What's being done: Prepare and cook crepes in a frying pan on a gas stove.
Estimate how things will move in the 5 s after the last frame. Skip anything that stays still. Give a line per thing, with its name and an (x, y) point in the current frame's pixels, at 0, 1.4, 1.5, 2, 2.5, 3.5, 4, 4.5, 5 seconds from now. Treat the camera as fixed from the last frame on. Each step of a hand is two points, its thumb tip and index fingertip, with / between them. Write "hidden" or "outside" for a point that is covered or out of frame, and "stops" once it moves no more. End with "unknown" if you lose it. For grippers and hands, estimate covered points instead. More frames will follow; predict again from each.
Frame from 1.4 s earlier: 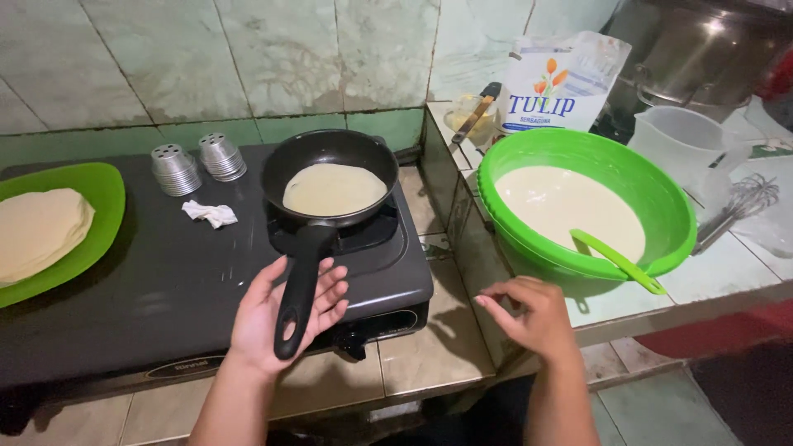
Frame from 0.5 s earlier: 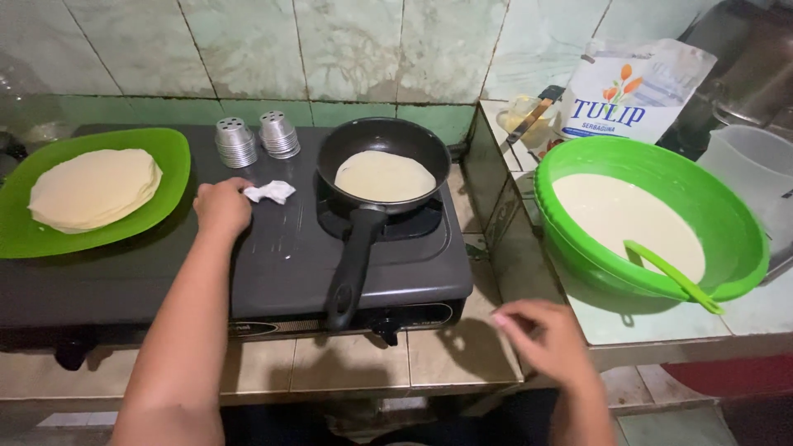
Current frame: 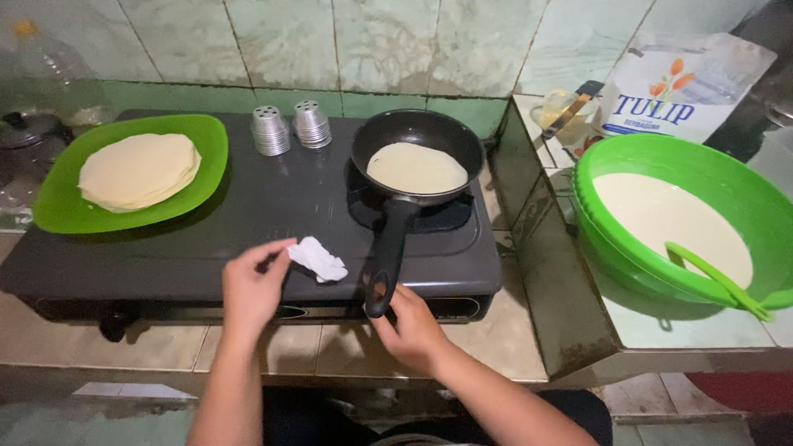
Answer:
crumpled white tissue: (317, 259) (360, 295) (360, 294) (384, 318) (390, 316) (424, 280) (436, 283) (413, 291) (313, 227)
left hand: (290, 252)/(291, 237) (353, 294)/(351, 284) (354, 293)/(355, 284) (376, 296)/(361, 274) (381, 312)/(380, 300) (429, 281)/(433, 281) (440, 287)/(446, 283) (417, 295)/(421, 288) (305, 233)/(285, 226)
right hand: (369, 312)/(365, 290) (387, 289)/(386, 291) (391, 285)/(390, 284) (388, 304)/(384, 291) (392, 298)/(399, 304) (443, 284)/(441, 281) (461, 284)/(467, 286) (439, 290)/(444, 288) (505, 265)/(503, 260)

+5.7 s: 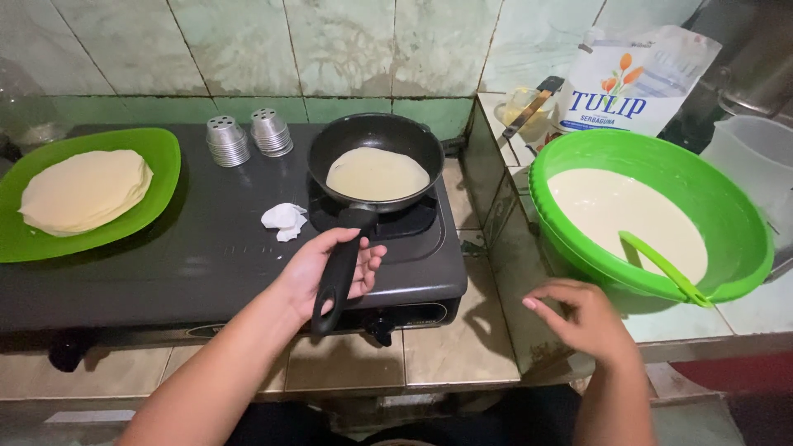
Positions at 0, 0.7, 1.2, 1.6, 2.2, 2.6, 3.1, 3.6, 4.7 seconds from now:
black frying pan: (374, 175) (364, 165) (281, 168) outside (31, 161) (21, 152) (38, 91) (362, 144) (433, 192)
thin pale crepe: (377, 175) (367, 164) (290, 167) outside (27, 169) (98, 187) (98, 187) (98, 187) hidden
green plastic ladle: (662, 264) (662, 264) (662, 264) (662, 264) (662, 264) (662, 264) (662, 264) (662, 264) (702, 169)
left hand: (354, 233)/(364, 244) (352, 276)/(351, 274) (259, 313)/(270, 306) (7, 271)/(6, 286) (28, 282)/outside (23, 273)/outside (65, 249)/(29, 254) (320, 262)/(311, 271) (384, 278)/(371, 298)
right hand: (528, 305)/(528, 299) (522, 306)/(525, 304) (519, 306)/(526, 303) (518, 311)/(523, 307) (521, 309)/(522, 303) (520, 308)/(521, 302) (529, 324)/(527, 313) (727, 254)/(738, 237) (725, 159)/(718, 164)

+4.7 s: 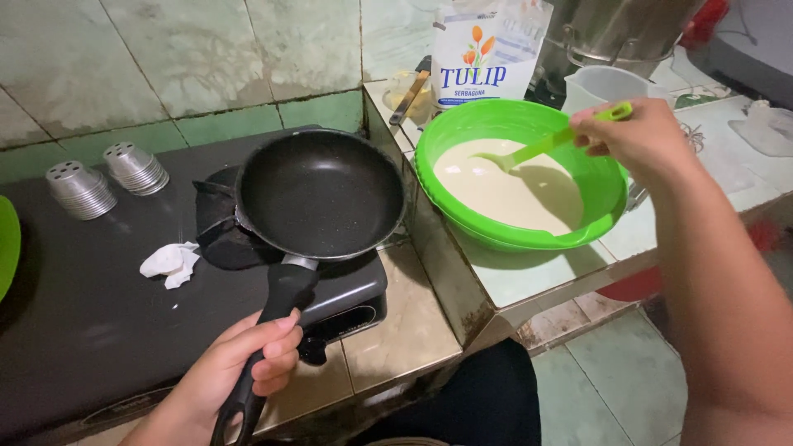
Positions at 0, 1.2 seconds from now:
green plastic ladle: (551, 141) (558, 114)
left hand: (285, 315)/(274, 341) (282, 338)/(280, 358)
right hand: (582, 118)/(579, 123) (657, 73)/(639, 81)

